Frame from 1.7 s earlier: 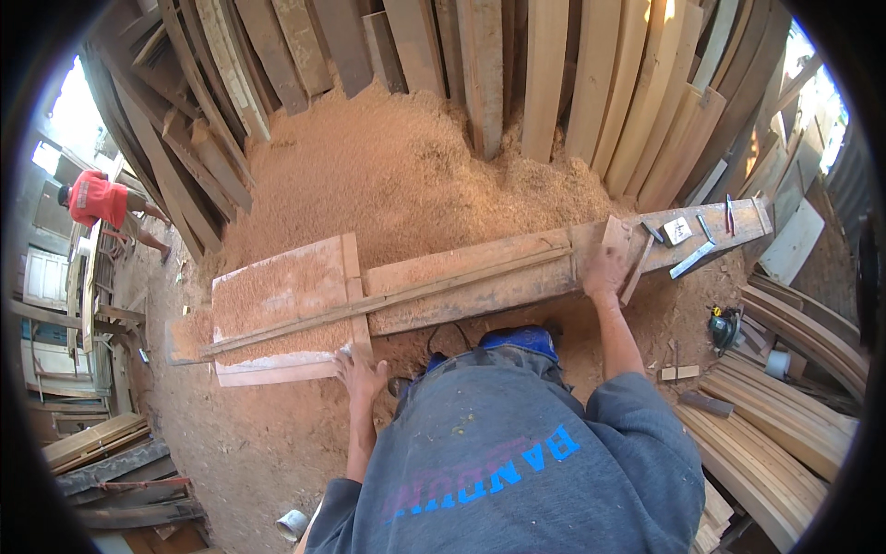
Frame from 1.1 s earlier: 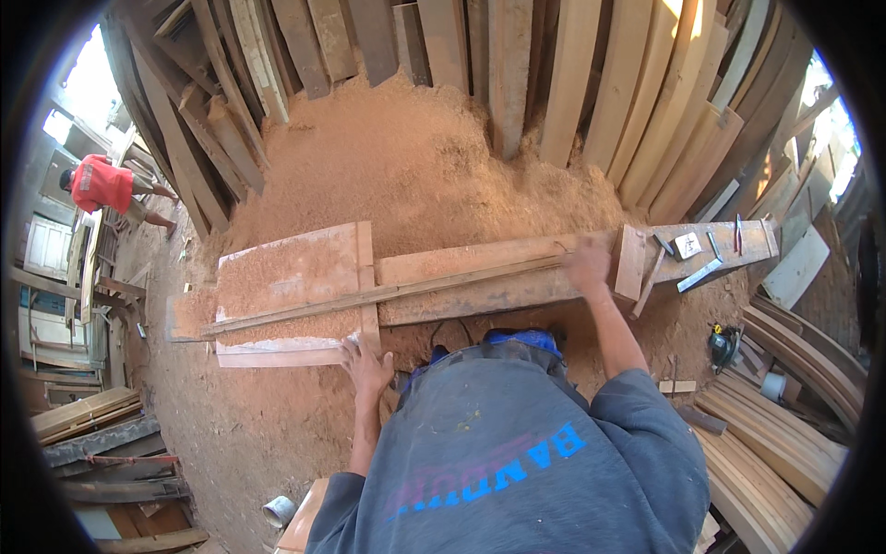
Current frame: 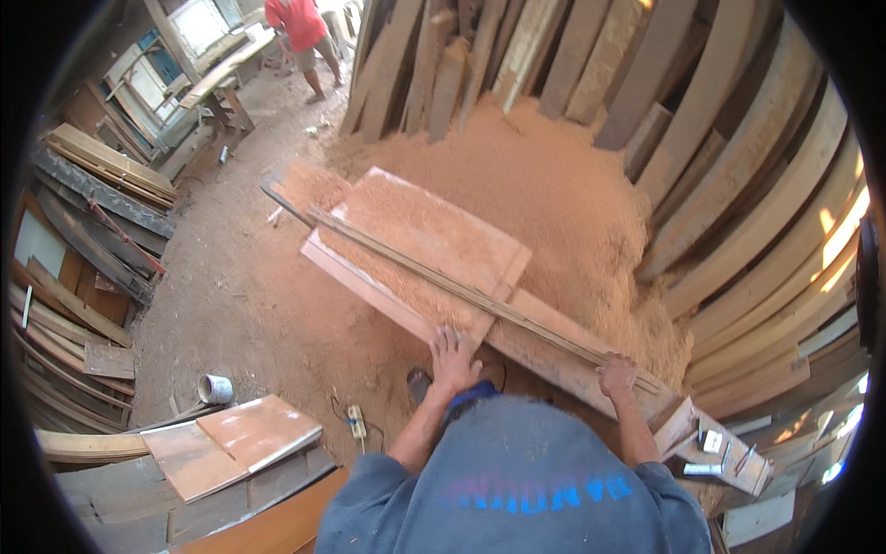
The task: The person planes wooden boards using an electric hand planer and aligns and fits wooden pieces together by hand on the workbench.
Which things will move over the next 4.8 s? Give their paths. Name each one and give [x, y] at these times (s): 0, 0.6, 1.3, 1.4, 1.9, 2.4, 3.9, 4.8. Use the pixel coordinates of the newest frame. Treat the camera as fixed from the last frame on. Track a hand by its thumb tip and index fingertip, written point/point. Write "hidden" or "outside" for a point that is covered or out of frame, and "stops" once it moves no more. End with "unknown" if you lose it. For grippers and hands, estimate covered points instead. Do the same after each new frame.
wide wooden panel: [415, 263] [420, 265] [436, 291] [441, 309] [441, 326] [397, 256] [393, 243] [376, 251]
left hand: [477, 366]/[462, 333] [383, 297]/[364, 277] [329, 300]/[327, 310] [336, 342]/[335, 352] [372, 373]/[373, 371] [347, 307]/[348, 307] [337, 294]/[341, 298] [339, 293]/[336, 308]
right hand: [598, 373]/[607, 362] [474, 356]/[471, 366] [524, 386]/[519, 391] [526, 402]/[519, 408] [486, 381]/[477, 385] [471, 285]/[481, 272] [486, 327]/[507, 299] [488, 441]/[494, 438]

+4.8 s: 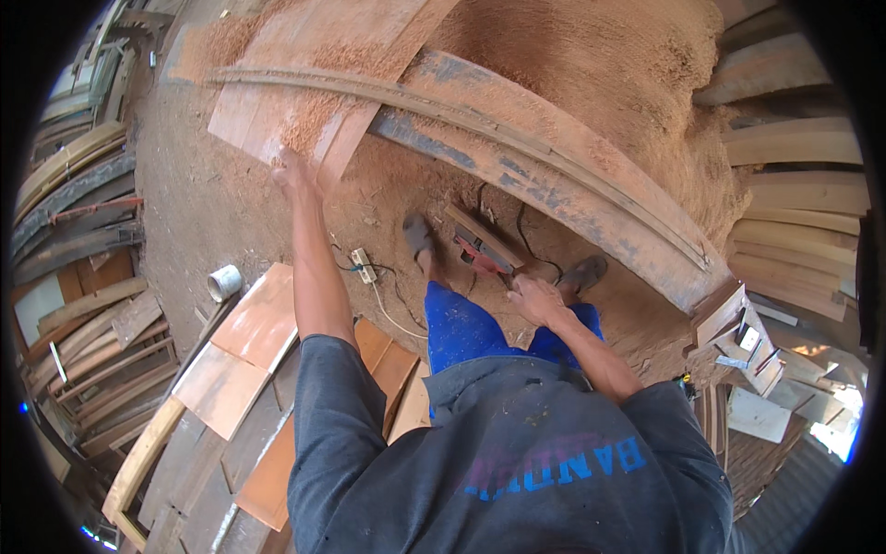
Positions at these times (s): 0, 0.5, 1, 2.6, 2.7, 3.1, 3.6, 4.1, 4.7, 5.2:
wide wooden panel: [325, 69] [356, 42] stops
red electric hand planer: [482, 249] [482, 249] [482, 249] [482, 281] [477, 281] [378, 266] [305, 272] [249, 155] [260, 196] [283, 158]
left hand: [283, 146]/[291, 161] [369, 244]/[362, 246] [437, 344]/[415, 325] [441, 314]/[428, 303] [442, 311]/[428, 300] [395, 322]/[403, 324] [407, 317]/[405, 318] [386, 188]/[372, 149] [269, 242]/[272, 237] [299, 184]/[286, 183]
right hand: [512, 297]/[520, 290] [505, 328]/[511, 324] [485, 303]/[484, 285] [474, 267]/[473, 267] [471, 267]/[469, 266] [365, 267]/[383, 274] [289, 282]/[313, 285] [254, 141]/[288, 148] [256, 206]/[285, 213] [251, 177]/[279, 172]

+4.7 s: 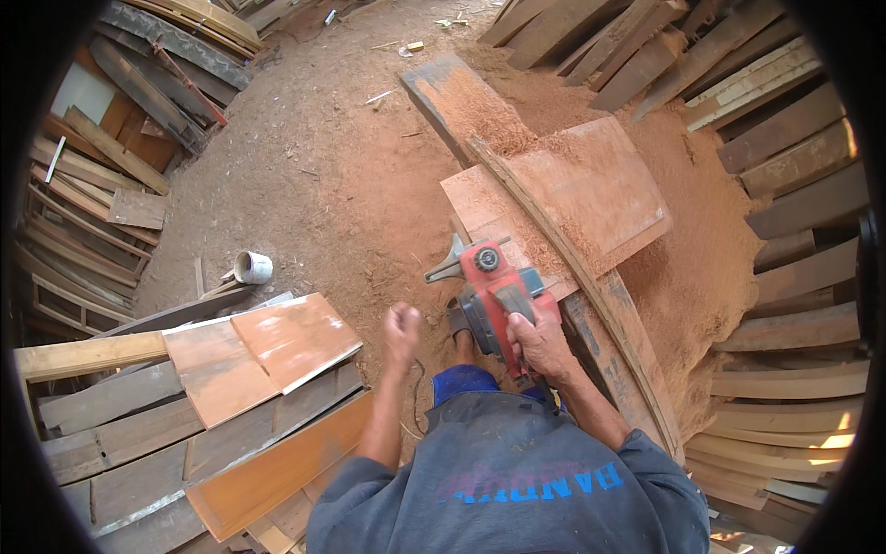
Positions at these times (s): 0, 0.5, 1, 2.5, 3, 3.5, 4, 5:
red electric hand planer: [501, 301] [483, 266] [471, 234] [473, 256] [465, 241] [487, 286] [446, 205] [444, 203]
left hand: [414, 310]/[405, 303] [477, 290]/[456, 275] [460, 248]/[454, 241] [465, 277]/[448, 263] [456, 259]/[443, 250] [478, 308]/[456, 293] [433, 213]/[428, 208] [430, 211]/[425, 206]
right hand: [512, 313]/[511, 326] [482, 271]/[488, 279] [464, 231]/[470, 241] [469, 260]/[476, 265] [464, 240]/[469, 252] [484, 298]/[490, 299] [434, 193]/[444, 203] [430, 190]/[440, 205]

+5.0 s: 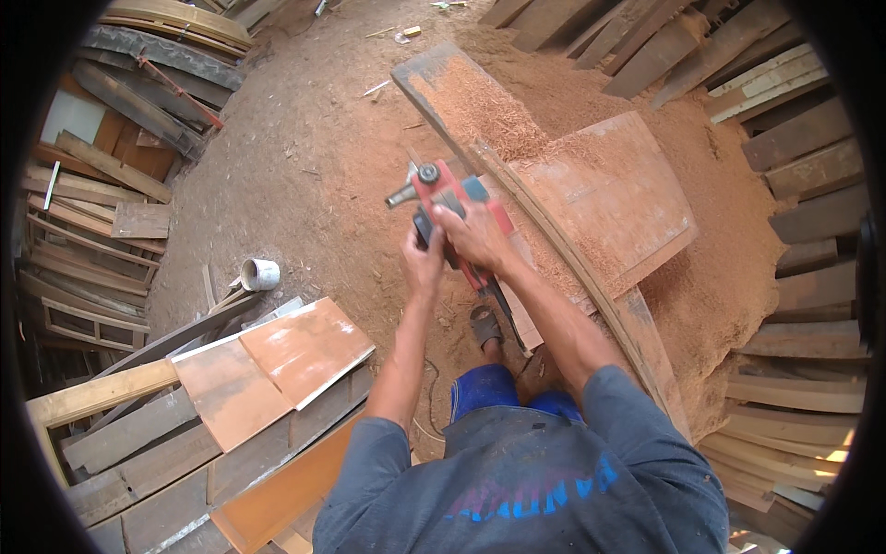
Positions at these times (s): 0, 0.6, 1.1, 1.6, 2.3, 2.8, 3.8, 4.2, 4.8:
red electric hand planer: [454, 213] [525, 337] [482, 262] [486, 263] [474, 235] [495, 278] [466, 219] [526, 346] [455, 198]
left hand: [438, 225]/[433, 217] [513, 362]/[489, 343] [462, 279]/[452, 266] [472, 281]/[459, 269] [438, 253]/[448, 245] [475, 298]/[462, 283] [437, 232]/[440, 224] [515, 376]/[495, 357] [428, 215]/[429, 205]
right hand: [436, 208]/[448, 220] [522, 368]/[525, 365] [472, 273]/[481, 276] [476, 272]/[485, 274] [456, 238]/[470, 242] [486, 289]/[495, 291] [445, 217]/[457, 225] [527, 380]/[527, 374] [431, 195]/[445, 206]

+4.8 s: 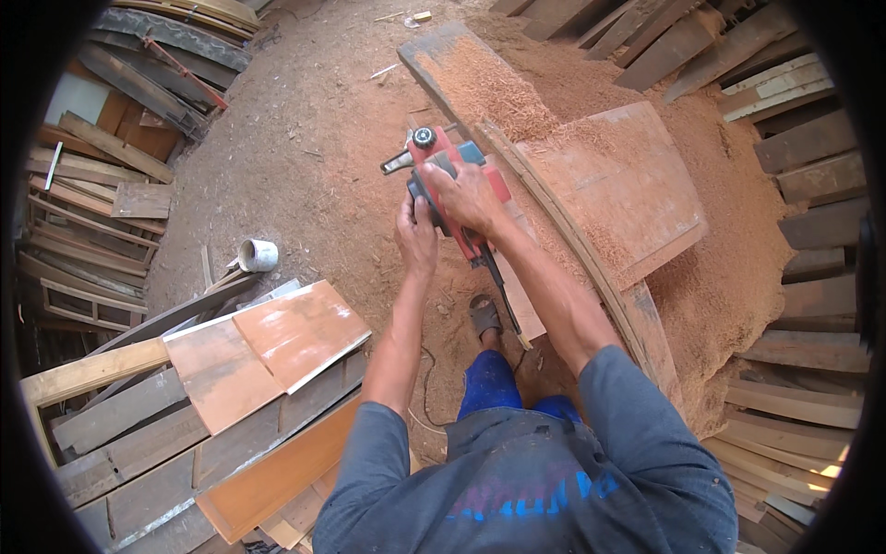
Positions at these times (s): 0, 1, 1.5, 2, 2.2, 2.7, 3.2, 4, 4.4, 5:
red electric hand planer: [451, 180] [455, 204] [518, 335] [476, 242] [448, 194] [456, 322] [508, 392] [482, 363] [473, 371] [452, 369]
left hand: [423, 197]/[424, 188] [419, 220]/[422, 204] [483, 362]/[480, 340] [435, 268]/[441, 248] [408, 213]/[416, 199] [407, 369]/[413, 344] [460, 394]/[493, 384] [463, 331]/[463, 336] [448, 359]/[447, 363] [422, 373]/[425, 378]
right hand: [426, 175]/[441, 188] [431, 197]/[446, 210] [514, 367]/[516, 356] [460, 251]/[472, 258] [427, 190]/[442, 202] [437, 344]/[450, 324] [482, 404]/[490, 389] [644, 432]/[647, 420] [661, 468]/[660, 467] [694, 435]/[696, 432]

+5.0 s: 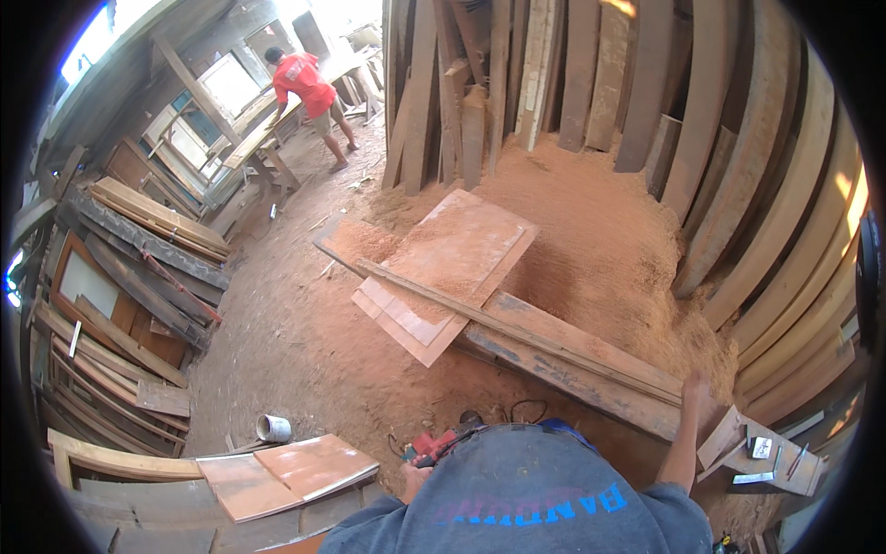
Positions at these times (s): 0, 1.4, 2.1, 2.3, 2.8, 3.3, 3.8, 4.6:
red electric hand planer: [432, 446] [405, 410] [407, 407] [406, 408] [408, 407] [408, 406] [405, 410] [407, 418]
thin wooden stick: hidden [401, 385] [397, 382] [429, 345] [425, 354] [418, 363] [408, 378] [433, 372]
left hand: [408, 457]/[411, 459] [375, 432]/[381, 427] [376, 425]/[383, 432] [375, 427]/[382, 433] [379, 428]/[385, 434] [379, 425]/[385, 431] [378, 431]/[384, 438] [376, 438]/[382, 445]
right hand: [693, 376]/[695, 373] [394, 388]/[394, 383] [401, 375]/[400, 374] [420, 350]/[417, 354] [416, 360]/[414, 368] [410, 364]/[410, 368] [406, 378]/[407, 377] [433, 349]/[438, 358]

